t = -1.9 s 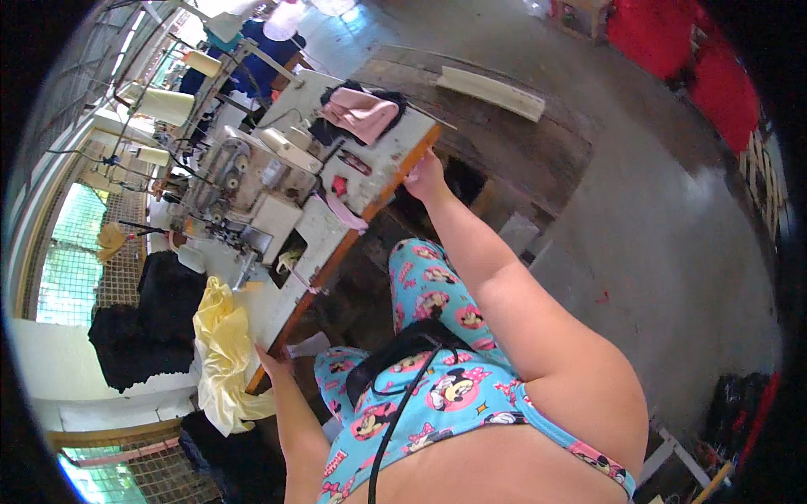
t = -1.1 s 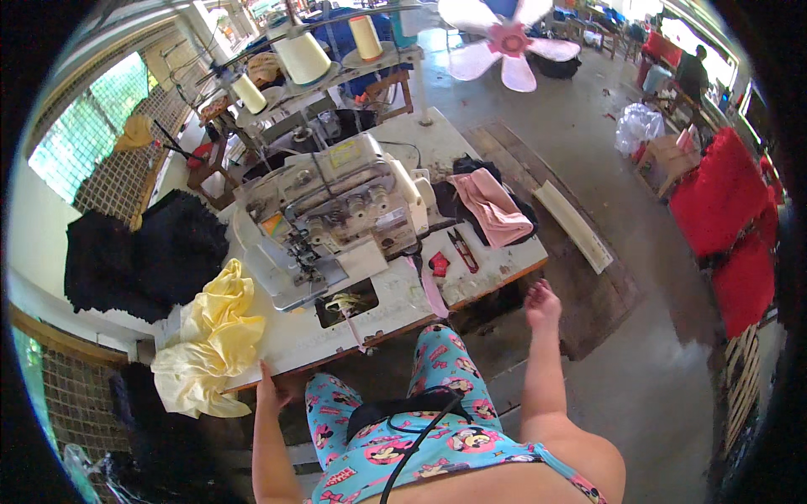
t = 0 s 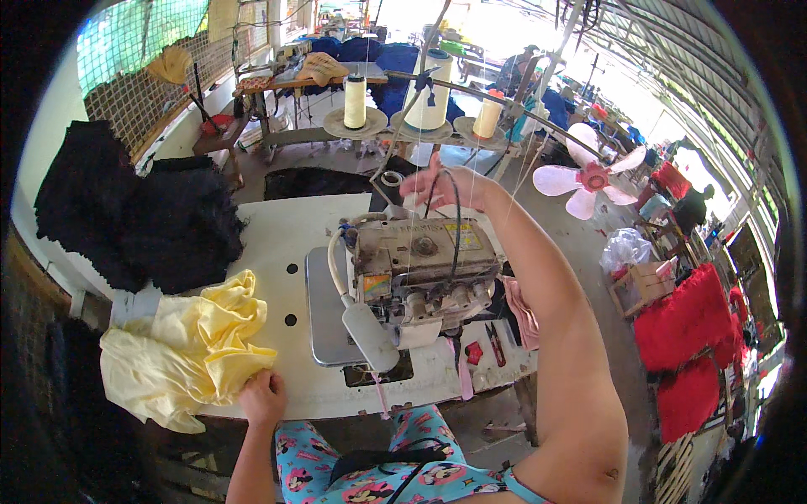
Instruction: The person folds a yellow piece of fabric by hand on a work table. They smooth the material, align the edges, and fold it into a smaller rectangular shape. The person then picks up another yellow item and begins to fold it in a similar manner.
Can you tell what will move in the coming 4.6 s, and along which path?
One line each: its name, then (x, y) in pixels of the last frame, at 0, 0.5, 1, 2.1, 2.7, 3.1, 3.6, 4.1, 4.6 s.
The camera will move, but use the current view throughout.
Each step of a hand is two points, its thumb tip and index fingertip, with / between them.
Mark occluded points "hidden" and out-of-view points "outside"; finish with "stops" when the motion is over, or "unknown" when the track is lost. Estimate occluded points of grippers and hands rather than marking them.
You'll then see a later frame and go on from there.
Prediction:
left hand: (276, 376)/(271, 382) (273, 378)/(268, 385) (278, 368)/(271, 374) (274, 365)/(269, 370) (274, 362)/(268, 368) (273, 362)/(266, 354) (352, 394)/(350, 369) (362, 364)/(353, 345) (369, 356)/(359, 338)
right hand: (428, 157)/(404, 186) (438, 338)/(446, 306) (386, 358)/(372, 332) (417, 357)/(415, 323) (476, 374)/(480, 344) (515, 384)/(521, 363) (541, 451)/(554, 445) (529, 469)/(528, 469) (528, 468)/(527, 469)

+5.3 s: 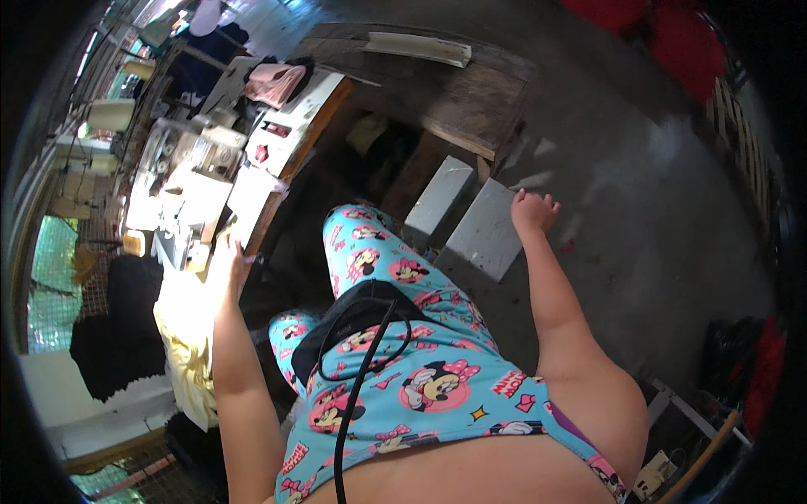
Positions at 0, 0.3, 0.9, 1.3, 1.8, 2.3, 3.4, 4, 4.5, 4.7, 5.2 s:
pale yellow garment: (187, 335) (187, 335) (187, 335) (187, 335) (187, 335) (187, 335) (187, 335) (185, 344) (194, 332) (169, 328) (120, 342)
left hand: (238, 233)/(234, 228) (223, 249)/(225, 249) (209, 269)/(217, 274) (237, 254)/(235, 257) (254, 224)/(253, 228) (259, 215)/(254, 214) (258, 214)/(252, 218) (192, 335)/(177, 331) (197, 380)/(183, 380) (193, 368)/(168, 378) (132, 359)/(112, 387)
right hand: (525, 194)/(529, 203) (515, 197)/(518, 205) (517, 205)/(518, 209) (525, 199)/(528, 206) (462, 168)/(466, 162) (315, 260)/(314, 257) (321, 260)/(332, 258) (236, 311)/(238, 313) (174, 310)/(178, 302) (95, 332)/(98, 328) unknown

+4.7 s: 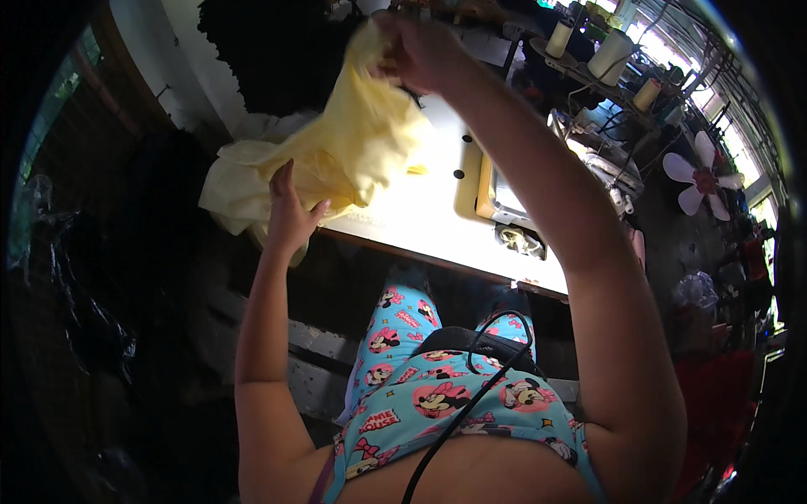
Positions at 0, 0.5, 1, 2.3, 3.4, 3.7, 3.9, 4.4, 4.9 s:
pale yellow garment: (353, 139) (337, 66) (349, 121) (371, 98) (390, 251) (391, 249) (392, 251) (409, 252) (439, 250)
left hand: (323, 202)/(291, 161) (349, 116)/(274, 67) (278, 138)/(264, 129) unknown

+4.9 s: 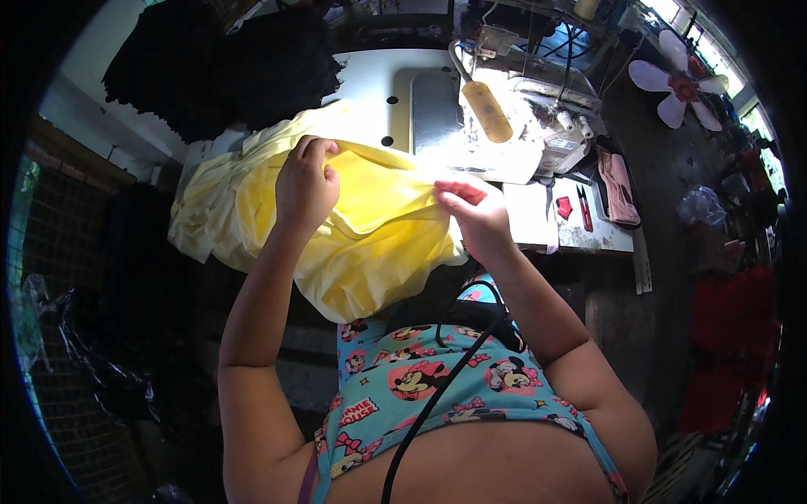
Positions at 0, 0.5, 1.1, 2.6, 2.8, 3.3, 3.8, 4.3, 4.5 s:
pale yellow garment: (376, 229) (398, 247) (399, 242) (402, 247) (400, 249) stops
left hand: (323, 166)/(333, 150) (342, 204)/(361, 199) (330, 196)/(345, 178) (320, 222)/(328, 203) (348, 258)/(358, 240) (322, 224)/(329, 223) (335, 225)/(345, 216) (331, 223)/(330, 215) (322, 212)/(316, 204)
right hand: (448, 199)/(440, 184) (494, 209)/(484, 187) (495, 209)/(483, 195) (488, 206)/(484, 197) (489, 198)/(487, 191) (477, 223)/(476, 222) (505, 213)/(496, 210) (478, 226)/(472, 227) (480, 221)/(468, 215)

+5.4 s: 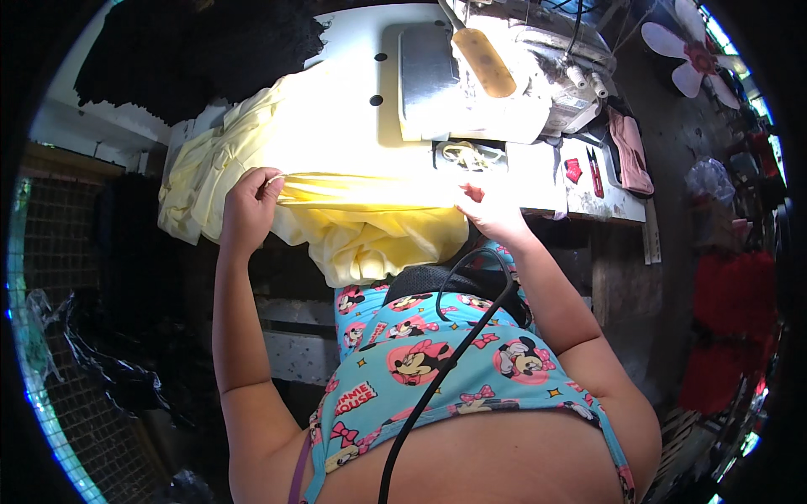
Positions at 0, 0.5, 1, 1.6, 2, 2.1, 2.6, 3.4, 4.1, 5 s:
pale yellow garment: (372, 220) (374, 221) (358, 220) (353, 255) (376, 235) (373, 232) (378, 215) (385, 222) (390, 239) (328, 311)
left hand: (281, 179)/(277, 177) (278, 175)/(277, 174) (283, 181)/(284, 178) (330, 206)/(332, 206) (387, 192)/(390, 183) (391, 188)/(392, 179) (400, 180)/(400, 170) (391, 169)/(378, 149) (368, 219)/(355, 218) (276, 269)/(279, 267)
right hand: (451, 200)/(453, 195) (447, 206)/(449, 198) (455, 193)/(455, 192) (444, 220)/(444, 218) (414, 199)/(407, 192) (414, 201)/(407, 193) (421, 192)/(411, 179) (408, 182)/(396, 168) (412, 162)/(411, 155) (294, 229)/(301, 246)

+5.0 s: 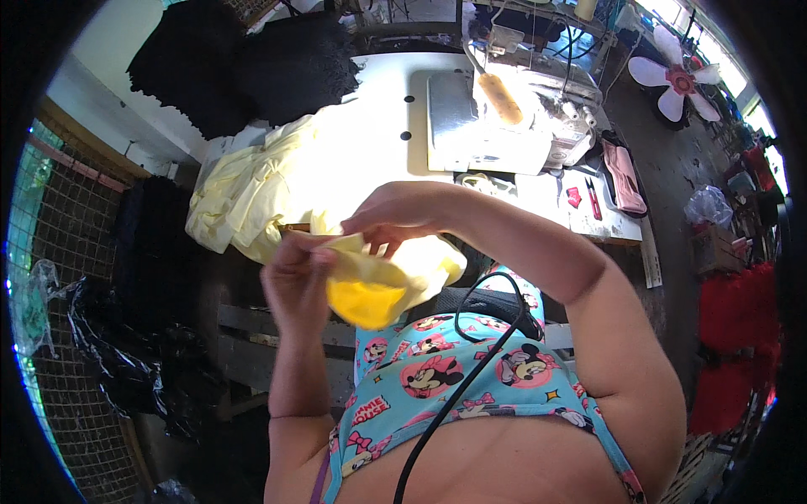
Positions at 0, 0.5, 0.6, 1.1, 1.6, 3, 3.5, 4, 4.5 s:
pale yellow garment: (378, 277) (198, 141) (236, 131) (349, 148) (384, 141) stops
small clothing label: hidden hidden hidden hidden hidden (491, 197) (473, 192) (465, 188) (466, 181)
right hand: (342, 223)/(342, 244) outside outside (474, 169)/(466, 178) (465, 174)/(453, 176) (508, 200)/(500, 185) (477, 193)/(475, 202) (482, 183)/(472, 192) (476, 182)/(471, 187)

